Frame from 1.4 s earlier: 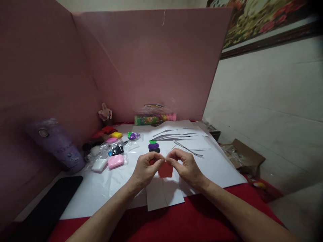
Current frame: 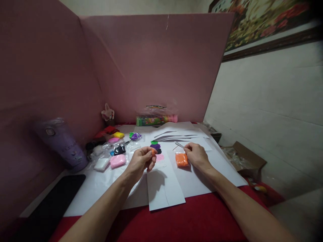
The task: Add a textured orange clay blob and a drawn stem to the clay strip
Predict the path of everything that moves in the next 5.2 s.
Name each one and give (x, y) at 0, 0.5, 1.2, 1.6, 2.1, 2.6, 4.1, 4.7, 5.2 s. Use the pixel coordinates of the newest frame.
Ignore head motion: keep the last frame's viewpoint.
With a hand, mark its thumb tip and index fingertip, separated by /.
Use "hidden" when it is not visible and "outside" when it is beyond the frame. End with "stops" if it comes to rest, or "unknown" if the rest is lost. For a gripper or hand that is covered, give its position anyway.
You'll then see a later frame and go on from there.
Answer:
right hand: (187, 149)/(185, 152) (186, 150)/(183, 152) (179, 147)/(177, 151) (179, 149)/(176, 152) (178, 149)/(175, 152) (178, 150)/(175, 153) stops

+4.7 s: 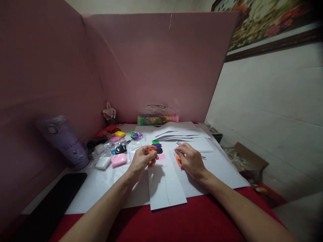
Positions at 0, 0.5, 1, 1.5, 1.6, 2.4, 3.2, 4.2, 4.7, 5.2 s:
small orange clay blob: (151, 152) (155, 151) (154, 152) (156, 155) (154, 157) (155, 155) (156, 154) (154, 151) (156, 150) (155, 154)
left hand: (160, 150)/(157, 149) (156, 145)/(159, 146) (157, 146)/(158, 148) (159, 148)/(159, 154) (160, 149)/(159, 155) (159, 147)/(159, 150) (159, 148)/(158, 155) (160, 150)/(160, 147) (159, 148)/(160, 146) (160, 150)/(158, 154)

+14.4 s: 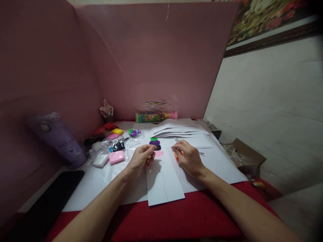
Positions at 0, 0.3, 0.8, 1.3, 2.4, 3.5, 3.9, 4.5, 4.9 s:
small orange clay blob: (152, 151) (154, 150) (153, 150) (156, 149) (153, 149) (152, 150) (151, 148) (147, 147) (145, 144)
left hand: (157, 146)/(156, 149) (158, 147)/(157, 150) (158, 146)/(157, 150) (158, 147)/(158, 147) (158, 149)/(156, 149) (158, 150)/(157, 146) (154, 143)/(155, 145) (149, 143)/(149, 141) (148, 142)/(147, 140)
right hand: (174, 148)/(172, 151) (174, 148)/(172, 151) (174, 148)/(172, 151) (174, 148)/(172, 151) (174, 148)/(172, 151) (178, 147)/(173, 148) (176, 148)/(172, 148) (184, 138)/(180, 139) (184, 137)/(181, 139)

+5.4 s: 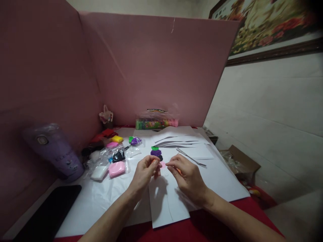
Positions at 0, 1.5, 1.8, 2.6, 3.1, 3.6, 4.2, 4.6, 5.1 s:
small orange clay blob: (155, 161) (166, 166) (166, 167) (163, 165) (166, 165) (165, 166) (167, 167) (166, 164) (166, 167)
left hand: (162, 159)/(160, 161) (166, 165)/(166, 163) (167, 165)/(166, 166) (167, 166)/(164, 167) (167, 164)/(166, 165) (168, 166)/(165, 168) (169, 168)/(167, 167) (166, 163)/(164, 164) (170, 168)/(167, 167)
right hand: (170, 166)/(165, 166) (168, 167)/(165, 166) (167, 168)/(165, 169) (166, 171)/(165, 166) (168, 167)/(166, 169) (168, 165)/(168, 168) (169, 166)/(167, 167) (169, 162)/(169, 165) (168, 167)/(166, 167)

